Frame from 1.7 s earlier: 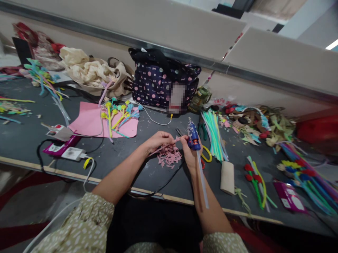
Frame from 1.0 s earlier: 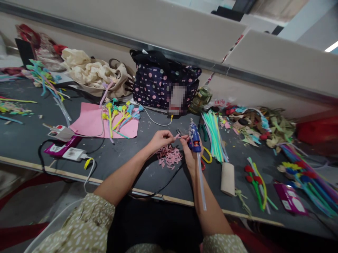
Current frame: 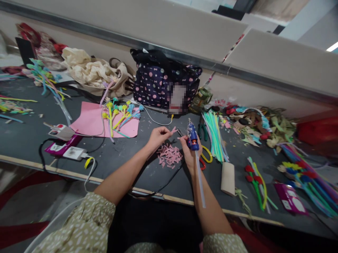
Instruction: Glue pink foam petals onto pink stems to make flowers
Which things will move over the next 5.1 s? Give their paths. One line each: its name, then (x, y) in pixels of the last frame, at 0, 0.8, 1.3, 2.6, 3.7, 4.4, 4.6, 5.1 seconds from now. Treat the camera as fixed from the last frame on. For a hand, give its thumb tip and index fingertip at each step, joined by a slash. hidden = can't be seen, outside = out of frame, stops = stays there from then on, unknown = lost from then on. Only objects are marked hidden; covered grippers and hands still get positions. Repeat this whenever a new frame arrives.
blue hot glue gun: (193, 137) (185, 138) (185, 139) (192, 137) stops
pink flower stem with petals: (168, 136) (165, 131) (165, 131) (165, 130) (170, 141) stops
left hand: (174, 133)/(170, 136) (168, 129)/(166, 132) (169, 129)/(166, 133) (168, 128)/(166, 132) (177, 139)/(173, 141) stops
right hand: (183, 139)/(185, 139) (178, 140)/(176, 148) (178, 140)/(179, 151) (182, 138)/(183, 143) (183, 138)/(184, 139) stops

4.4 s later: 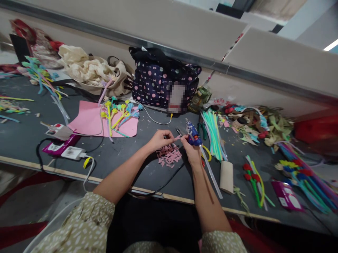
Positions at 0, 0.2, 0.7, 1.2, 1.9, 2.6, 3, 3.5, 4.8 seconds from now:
blue hot glue gun: (194, 136) (194, 135) (193, 135) (193, 135) (195, 135) (189, 136) (187, 137) stops
pink flower stem with petals: (170, 142) (170, 141) (170, 142) (170, 142) (170, 139) (162, 135) stops
left hand: (178, 140)/(172, 142) (178, 141)/(173, 142) (178, 140)/(173, 142) (178, 141)/(173, 143) (177, 137)/(172, 139) (170, 128)/(169, 130) stops
right hand: (183, 137)/(184, 138) (183, 137)/(184, 138) (183, 137)/(184, 138) (183, 137)/(185, 137) (184, 136)/(184, 136) (182, 138)/(178, 142) (179, 139)/(176, 146) (179, 139)/(178, 146) (178, 140)/(180, 149)

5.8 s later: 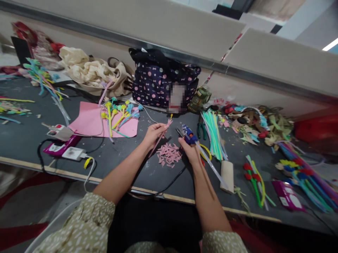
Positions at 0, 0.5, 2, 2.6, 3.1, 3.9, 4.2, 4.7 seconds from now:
blue hot glue gun: (190, 136) (179, 138) (192, 137) stops
pink flower stem with petals: (161, 136) (160, 135) (167, 140) (167, 140) (167, 140) (168, 143) stops
left hand: (169, 126)/(167, 128) (167, 125)/(165, 127) (175, 134)/(174, 135) (174, 134)/(173, 135) (175, 135)/(172, 136) (176, 140)/(174, 141) stops
right hand: (180, 139)/(182, 142) (176, 144)/(178, 141) (181, 136)/(185, 136) (181, 136)/(185, 137) (184, 136)/(188, 136) (182, 136)/(184, 137) stops

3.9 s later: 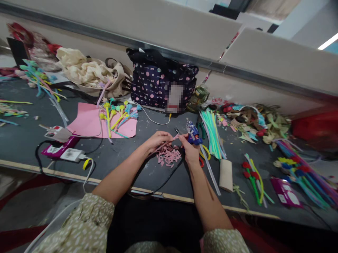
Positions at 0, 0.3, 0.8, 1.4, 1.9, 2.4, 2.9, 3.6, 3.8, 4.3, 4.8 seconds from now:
blue hot glue gun: (193, 135) (193, 135) (192, 135) (192, 135) (198, 136) (193, 135) (185, 137) stops
pink flower stem with petals: (167, 143) (167, 143) (167, 143) (167, 143) (166, 140) (160, 138) stops
left hand: (175, 140)/(173, 141) (175, 140)/(173, 142) (175, 140)/(173, 142) (175, 140)/(173, 142) (175, 136)/(172, 138) (170, 129)/(167, 130) (166, 125)/(165, 128) stops
right hand: (181, 136)/(183, 137) (181, 136)/(182, 137) (181, 137)/(182, 137) (180, 136)/(182, 137) (185, 135)/(186, 135) (184, 135)/(182, 137) (179, 139)/(175, 142) (175, 139)/(172, 144) (175, 139)/(172, 145) (176, 139)/(174, 147) (176, 138)/(175, 147)

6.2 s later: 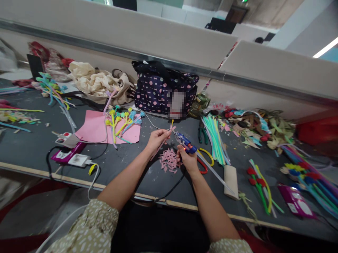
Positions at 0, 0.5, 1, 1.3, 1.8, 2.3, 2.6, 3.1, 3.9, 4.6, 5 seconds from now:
blue hot glue gun: (186, 143) (186, 144) (187, 144) (186, 143) (185, 144) (191, 140) (180, 142) (178, 144) (186, 141) (191, 141) (190, 141)
left hand: (171, 132)/(171, 135) (171, 132)/(171, 135) (171, 132)/(171, 135) (171, 132)/(171, 135) (171, 132)/(170, 135) (167, 129)/(166, 132) (165, 129)/(165, 130) (166, 129)/(165, 130) (167, 130)/(166, 132) (174, 137)/(174, 139) (174, 137)/(174, 139)
right hand: (178, 145)/(178, 152) (177, 145)/(177, 150) (178, 145)/(177, 150) (177, 145)/(177, 151) (177, 146)/(177, 151) (182, 143)/(183, 145) (177, 149)/(177, 147) (174, 149)/(175, 148) (178, 145)/(179, 145) (180, 143)/(184, 143) (180, 143)/(183, 143)

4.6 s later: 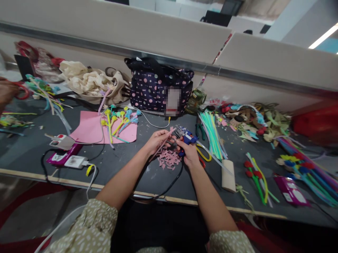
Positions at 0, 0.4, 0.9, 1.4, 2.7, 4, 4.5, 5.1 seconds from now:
blue hot glue gun: (187, 137) (187, 138) (190, 137) (198, 136) (194, 137) (199, 137) (197, 135) (192, 138)
pink flower stem with petals: (163, 143) (164, 142) (165, 142) (166, 144) (168, 145) (167, 141) (163, 132) (156, 136)
left hand: (171, 134)/(170, 136) (171, 134)/(171, 137) (173, 136)/(172, 139) (174, 139)/(171, 142) (175, 142)/(173, 145) (174, 138)/(172, 140) (167, 131)/(167, 132) (161, 127)/(160, 130)
right hand: (177, 140)/(181, 140) (176, 140)/(180, 140) (179, 139)/(182, 139) (185, 137)/(189, 136) (181, 138)/(184, 138) (186, 137)/(189, 138) (185, 137)/(188, 138) (179, 139)/(182, 139)

